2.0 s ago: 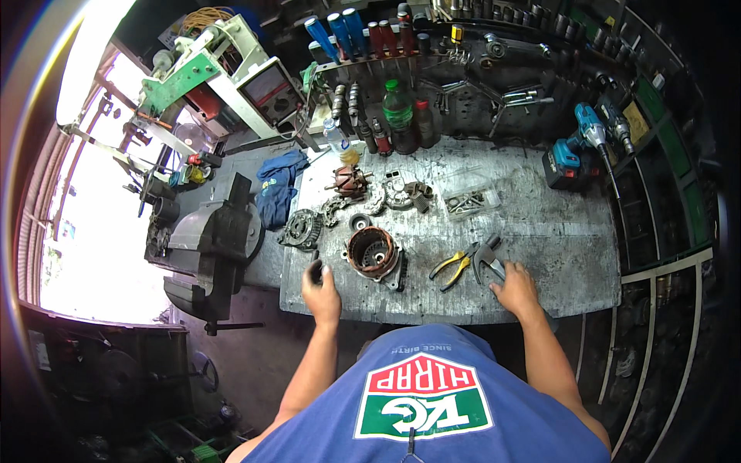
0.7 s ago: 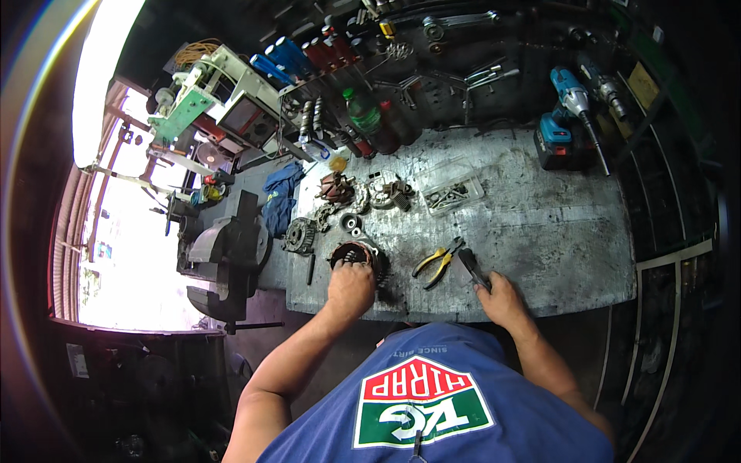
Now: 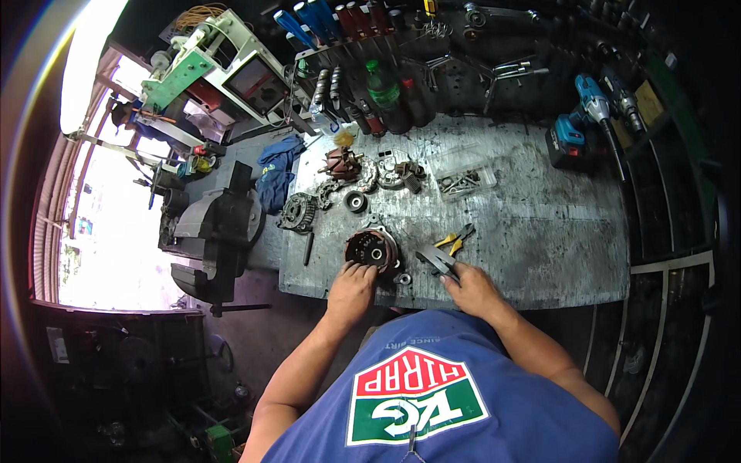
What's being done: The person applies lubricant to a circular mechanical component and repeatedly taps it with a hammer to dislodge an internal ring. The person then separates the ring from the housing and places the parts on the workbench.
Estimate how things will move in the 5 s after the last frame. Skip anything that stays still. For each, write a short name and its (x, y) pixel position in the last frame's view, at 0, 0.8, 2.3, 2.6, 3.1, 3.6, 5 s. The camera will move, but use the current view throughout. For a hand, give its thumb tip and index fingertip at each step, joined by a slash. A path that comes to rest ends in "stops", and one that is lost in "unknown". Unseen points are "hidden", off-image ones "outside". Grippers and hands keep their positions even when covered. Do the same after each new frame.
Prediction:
claw hammer with blue grip: (445, 269) (447, 280) (513, 256) (523, 275) (523, 275) (523, 275) (573, 232)
copper-wound stator ring: (368, 249) (358, 234) (303, 260) (315, 254) (330, 225) stops
round silver alternator housing: (380, 257) (382, 245) (367, 248) (367, 248) (389, 238) stops
yellow-handled pliers: (456, 240) (456, 240) (456, 240) (456, 240) (456, 240) (452, 238) (350, 247)
left hand: (371, 282)/(374, 268) (381, 254)/(370, 249) (317, 270)/(311, 256) (329, 277)/(326, 262) (339, 245)/(342, 238) (355, 265)/(349, 241) (366, 254)/(357, 235)
right hand: (444, 277)/(448, 272) (428, 282)/(432, 266) (506, 261)/(515, 239) (403, 286)/(393, 255) (403, 265)/(406, 249) (433, 255)/(449, 232) (572, 253)/(583, 244)

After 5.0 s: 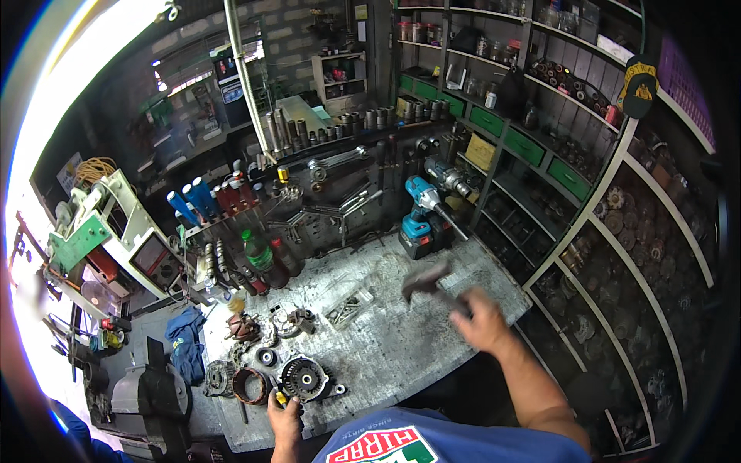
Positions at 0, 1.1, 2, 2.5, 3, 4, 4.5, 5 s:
claw hammer with blue grip: (449, 300) (465, 157) hidden hidden hidden hidden hidden hidden
yellow-handled pliers: (280, 397) (292, 424) (299, 440) outside hidden hidden hidden hidden
left hand: (296, 399)/(281, 386) (299, 427)/(282, 420) (317, 438)/(299, 428) outside unknown
right hand: (455, 314)/(461, 303) (459, 168)/(467, 166) (435, 351)/(436, 343) outside outside unknown

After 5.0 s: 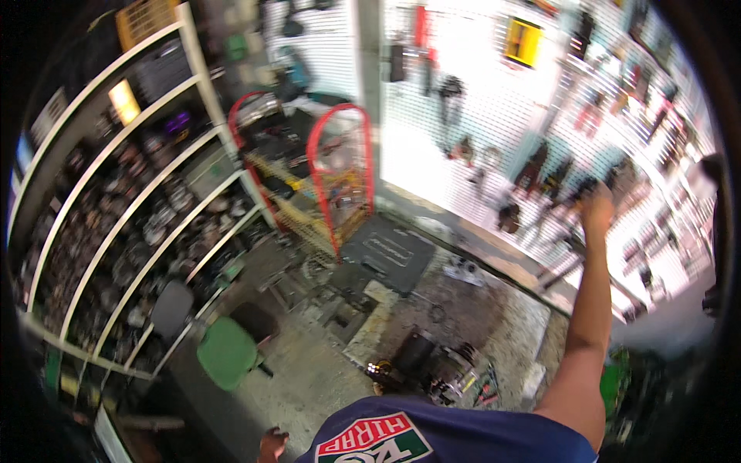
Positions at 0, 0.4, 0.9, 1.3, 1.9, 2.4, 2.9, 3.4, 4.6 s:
left hand: (285, 440)/(285, 432) outside outside outside unknown
right hand: (589, 196)/(595, 186) (384, 371)/(374, 360) (310, 400)/(302, 382) (258, 426)/(254, 412) (194, 462)/(191, 456) outside/(228, 457) (188, 456)/(189, 447) unknown

